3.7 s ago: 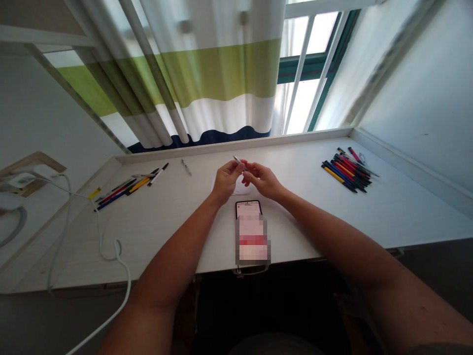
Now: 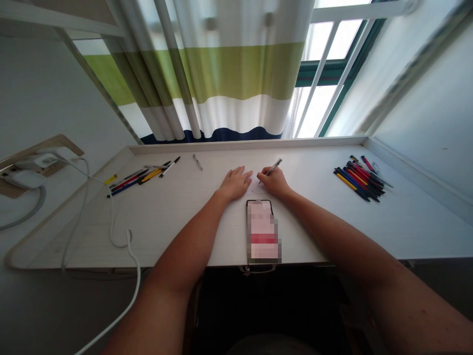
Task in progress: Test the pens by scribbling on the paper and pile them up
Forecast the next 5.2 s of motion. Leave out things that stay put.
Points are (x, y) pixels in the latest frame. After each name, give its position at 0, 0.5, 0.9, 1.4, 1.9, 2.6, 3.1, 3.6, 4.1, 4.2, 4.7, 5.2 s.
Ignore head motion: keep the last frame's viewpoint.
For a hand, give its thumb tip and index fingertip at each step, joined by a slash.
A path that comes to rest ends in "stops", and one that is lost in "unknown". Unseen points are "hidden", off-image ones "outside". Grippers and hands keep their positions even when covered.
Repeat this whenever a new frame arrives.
grey and white pen: (270, 172) (276, 168) (275, 167) (275, 163) (341, 193) (352, 186) stops
white pen with black clicker: (170, 167) (170, 167) (170, 167) (170, 167) (170, 167) (170, 167) (167, 169) (185, 176) (256, 162) (265, 166) (259, 169) (255, 170)
black pen grip section: (177, 160) (177, 160) (177, 160) (177, 160) (177, 160) (177, 160) (174, 161) (182, 168) (257, 145) (268, 154) (268, 166) (267, 168)
left hand: (251, 179)/(251, 172) (251, 179)/(252, 172) (256, 165)/(256, 168) (263, 171)/(261, 170) (333, 186)/(335, 189) (278, 169)/(282, 165) (154, 191)/(155, 185) (183, 183)/(188, 176) (265, 155)/(264, 161) (270, 163)/(270, 166) (260, 172)/(263, 169) (257, 172)/(259, 171)
right hand: (259, 175)/(262, 181) (265, 171)/(268, 177) (265, 171)/(269, 151) (268, 163)/(274, 163) (350, 201)/(346, 199) (293, 180)/(291, 181) (160, 180)/(159, 180) (190, 182)/(187, 178) (259, 162)/(265, 165) (277, 151)/(278, 163) (273, 160)/(278, 173) (270, 168)/(270, 166)

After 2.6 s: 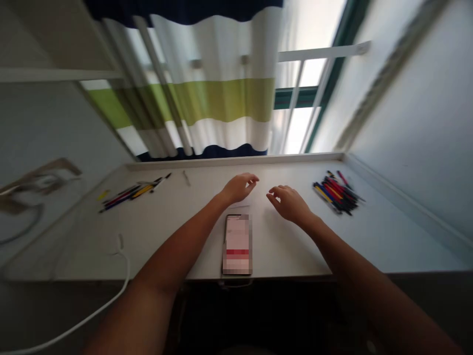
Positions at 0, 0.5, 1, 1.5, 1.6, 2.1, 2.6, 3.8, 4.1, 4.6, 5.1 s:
white pen with black clicker: (161, 182) (156, 184) (170, 191) (231, 180) (242, 182) (235, 185) (231, 186) (220, 184) (224, 187) (215, 185) (209, 190)
black pen grip section: (168, 176) (162, 177) (168, 184) (233, 163) (246, 170) (245, 182) (242, 184) (246, 182) (243, 183) (248, 185) (249, 184)
thin pen refill: hidden hidden hidden hidden hidden hidden hidden (226, 184) (228, 186) (228, 191) (223, 196)
left hand: (254, 184)/(258, 181) (142, 205)/(144, 199) (169, 198)/(174, 191) (238, 173)/(239, 178) (244, 180)/(246, 182) (238, 187)/(241, 185) (235, 188)/(238, 187) (228, 185)/(228, 183) (234, 187)/(237, 187) (222, 185)/(227, 185) (217, 185)/(222, 186)
right hand: (267, 195)/(267, 196) (148, 195)/(148, 195) (176, 197)/(173, 193) (232, 180)/(238, 182) (247, 170)/(251, 180) (244, 178)/(251, 189) (241, 186)/(245, 182) (248, 177)/(254, 187) (247, 179)/(253, 187) (252, 181)/(255, 185) (255, 182)/(256, 185)

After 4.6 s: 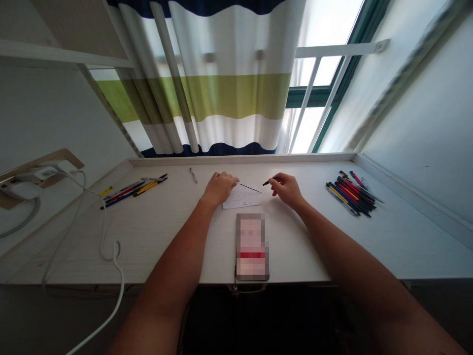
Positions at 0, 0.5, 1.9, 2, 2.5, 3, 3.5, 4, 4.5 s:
white pen with black clicker: (232, 181) (226, 187) (228, 190) (221, 188) stops
black pen grip section: (267, 182) (267, 182) (272, 190) stops
left hand: (234, 183)/(238, 183) (228, 183)/(233, 185) (231, 188)/(232, 190) (224, 177)/(226, 178) (204, 186)/(213, 180) (204, 184)/(213, 179) (245, 194)/(247, 195) (248, 190)/(250, 193) (254, 190)/(255, 191)
right hand: (268, 179)/(270, 184) (269, 180)/(270, 184) (263, 191)/(261, 192) (268, 182)/(266, 183) (279, 181)/(275, 180) (277, 180)/(273, 178) (264, 204)/(265, 204) (262, 193)/(261, 195) (257, 194)/(255, 196)

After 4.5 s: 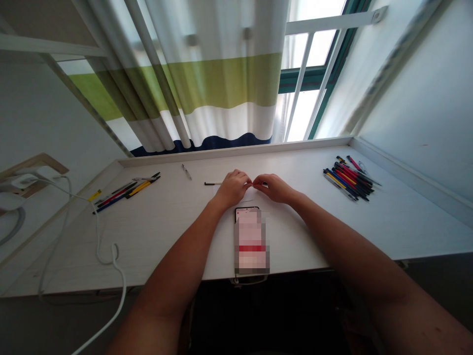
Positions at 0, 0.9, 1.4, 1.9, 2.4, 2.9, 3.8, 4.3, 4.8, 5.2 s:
white pen with black clicker: (213, 183) (213, 183) (213, 183) (228, 180) (242, 180) (242, 179) (237, 178) (239, 181) (234, 174) (236, 176)
black pen grip section: (265, 185) (265, 185) (265, 185) (265, 185) (265, 185) (265, 185) (265, 185) (265, 185) (265, 185) (270, 170)
thin pen refill: (251, 184) (253, 189) (253, 189) (253, 189) (253, 189) (253, 189) (254, 179) (251, 178) (242, 163) (248, 170)
small pen spring: (252, 184) (251, 179) (250, 176) (256, 174) (252, 176) (249, 176) hidden hidden hidden hidden
left hand: (250, 182)/(251, 184) (239, 184)/(240, 186) (248, 178)/(249, 181) (226, 180)/(225, 182) (242, 181)/(242, 182) (244, 180)/(244, 181) (233, 180)/(239, 179) (239, 182)/(244, 181) (236, 175)/(239, 172) (236, 177)/(241, 175)
right hand: (253, 187)/(251, 188) (256, 186)/(252, 184) (251, 180)/(249, 182) (256, 176)/(252, 178) (252, 176)/(251, 175) (251, 179)/(245, 177) (261, 177)/(258, 181) (261, 176)/(256, 180) (268, 173)/(266, 170) (262, 172)/(262, 172)

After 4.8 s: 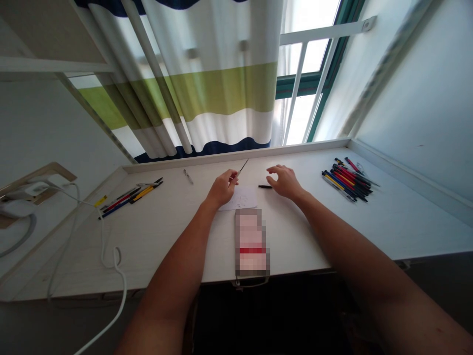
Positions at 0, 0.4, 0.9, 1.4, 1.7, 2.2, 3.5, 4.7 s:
white pen with black clicker: (233, 178) (235, 180) (234, 180) (244, 181) (245, 183) (245, 182) (247, 185) (243, 190)
black pen grip section: (265, 186) (267, 173) (264, 173) (257, 179) (255, 182) (258, 180) (258, 185) (257, 192)
thin pen refill: (242, 168) (248, 174) (248, 176) (249, 181) hidden hidden hidden hidden
left hand: (236, 179)/(239, 176) (236, 181)/(241, 179) (234, 181)/(239, 180) (242, 183)/(248, 182) (243, 183)/(248, 182) (242, 183)/(246, 182) (245, 185)/(249, 185) (231, 163)/(248, 170)
right hand: (267, 177)/(265, 173) (262, 175)/(261, 176) (260, 174)/(257, 175) (254, 181)/(250, 182) (254, 177)/(257, 185) (253, 181)/(255, 182) (256, 180)/(260, 190) (249, 194)/(250, 195)

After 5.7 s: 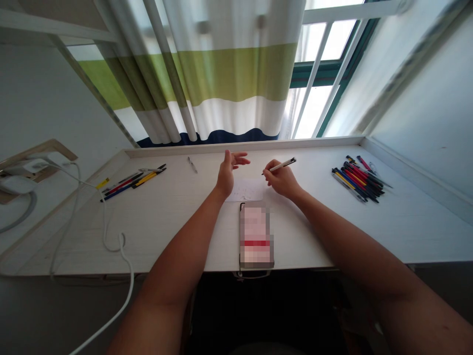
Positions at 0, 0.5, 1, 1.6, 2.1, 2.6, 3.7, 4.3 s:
white pen with black clicker: (281, 166) (271, 174) (275, 169) (282, 167) (333, 192) (378, 175) hidden (307, 189)
black pen grip section: (267, 173) (259, 182) (265, 183) (284, 191) hidden hidden hidden hidden
yellow and black pen: (148, 177) (148, 177) (148, 177) (148, 177) (148, 177) hidden (140, 180) (135, 173)
left hand: (233, 152)/(249, 155) (244, 179)/(246, 172) (244, 178)/(244, 171) (260, 176)/(262, 162) (309, 191)/(307, 195) (346, 180)/(348, 184) (134, 193)/(136, 187) (123, 176)/(143, 186)
right hand: (262, 170)/(264, 173) (256, 176)/(260, 183) (260, 172)/(264, 181) (270, 177)/(270, 153) (320, 197)/(319, 201) (357, 185)/(349, 188) (143, 188)/(141, 186) (143, 177)/(142, 179)

